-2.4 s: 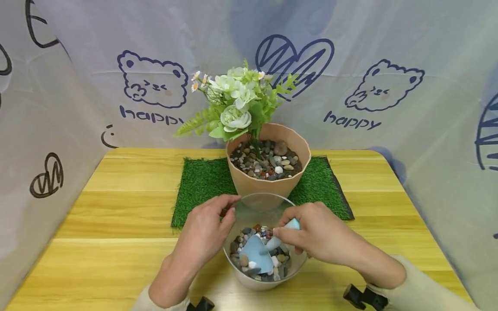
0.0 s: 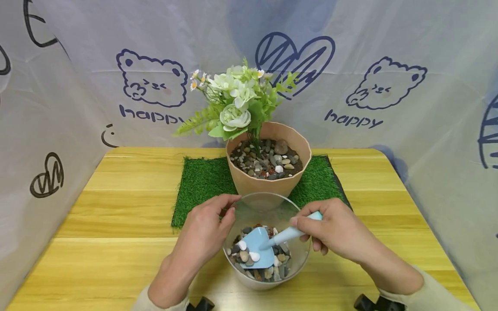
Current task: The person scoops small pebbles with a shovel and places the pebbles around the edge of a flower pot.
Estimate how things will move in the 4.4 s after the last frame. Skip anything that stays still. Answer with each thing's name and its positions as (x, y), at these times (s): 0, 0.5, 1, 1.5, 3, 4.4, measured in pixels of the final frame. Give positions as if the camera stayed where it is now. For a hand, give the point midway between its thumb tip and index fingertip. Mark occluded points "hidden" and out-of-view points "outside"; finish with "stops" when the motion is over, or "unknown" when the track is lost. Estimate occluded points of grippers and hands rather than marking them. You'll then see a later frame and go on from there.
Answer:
light blue shovel: (275, 240) (279, 237) (281, 240) (283, 243) (310, 141) (305, 139)
scoop of small pebbles: (246, 255) (247, 250) (246, 253) (246, 257) (281, 143) hidden
right hand: (288, 222) (294, 219) (297, 222) (300, 224) (327, 134) (313, 135)

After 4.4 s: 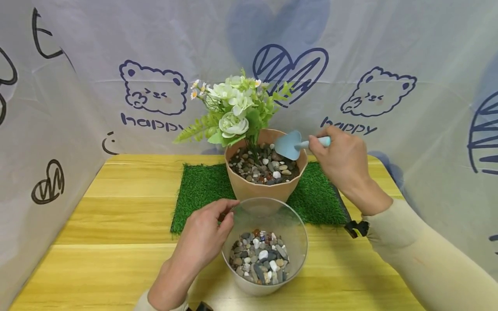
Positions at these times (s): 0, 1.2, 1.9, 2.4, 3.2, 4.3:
light blue shovel: (301, 145) (306, 160) (281, 223) (272, 224) (265, 228) (276, 233)
right hand: (309, 141) (325, 153) (288, 216) (277, 230) (270, 231) (280, 233)

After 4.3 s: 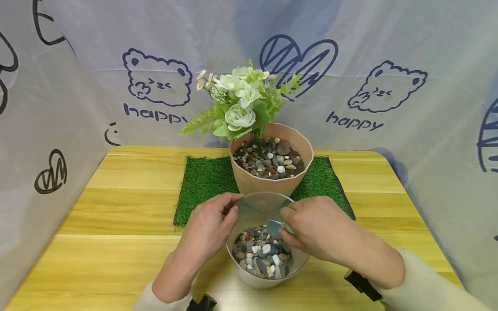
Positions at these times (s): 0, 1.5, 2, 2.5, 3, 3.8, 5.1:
light blue shovel: (281, 227) (278, 231) (273, 236) (276, 238) (280, 245) (283, 246) (283, 237)
scoop of small pebbles: hidden hidden hidden hidden hidden (260, 267) (248, 254)
right hand: (284, 227) (277, 223) (273, 222) (276, 224) (279, 228) (291, 227) (300, 219)

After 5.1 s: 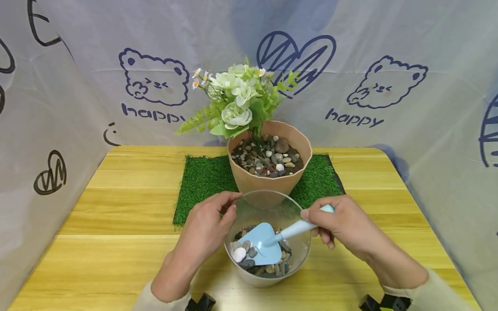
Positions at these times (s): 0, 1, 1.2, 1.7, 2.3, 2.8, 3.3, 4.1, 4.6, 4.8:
light blue shovel: (282, 236) (287, 230) (291, 226) (300, 221) (327, 163) (329, 134) (313, 132) (298, 191) (271, 229) (271, 239)
scoop of small pebbles: (247, 253) (249, 240) (253, 236) (260, 227) (285, 159) (303, 141) hidden hidden hidden hidden
right hand: (299, 217) (309, 212) (313, 209) (319, 204) (349, 152) (342, 127) (318, 130) (316, 189) (283, 231) (280, 236)

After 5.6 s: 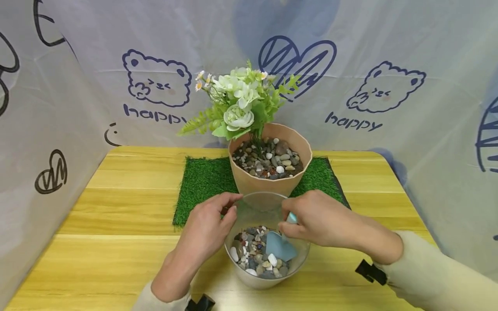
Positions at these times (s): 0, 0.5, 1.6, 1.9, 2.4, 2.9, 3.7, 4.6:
light blue shovel: (284, 238) (286, 239) (284, 243) (282, 242) (285, 241) (283, 242) (287, 235) (302, 222)
scoop of small pebbles: hidden hidden (263, 262) (256, 260) (254, 257) (251, 259) (250, 250) (264, 230)
right hand: (280, 221) (282, 221) (291, 221) (294, 219) (300, 216) (300, 219) (307, 213) (323, 203)

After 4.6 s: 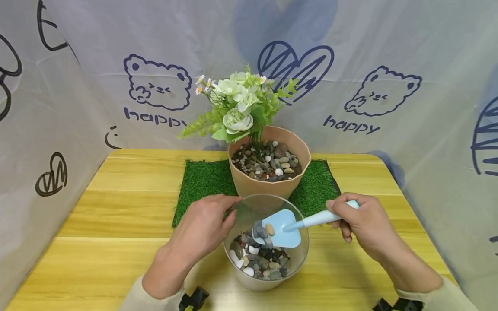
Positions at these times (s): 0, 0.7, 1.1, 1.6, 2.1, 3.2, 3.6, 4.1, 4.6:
light blue shovel: (301, 224) (330, 172) (335, 148) (333, 142) (329, 145) (261, 228) (263, 240) (270, 244) (269, 246)
scoop of small pebbles: (263, 232) (287, 168) (300, 147) hidden hidden hidden hidden hidden hidden
right hand: (321, 205) (351, 162) (356, 140) (348, 133) (344, 137) (266, 222) (268, 232) (274, 231) (275, 230)

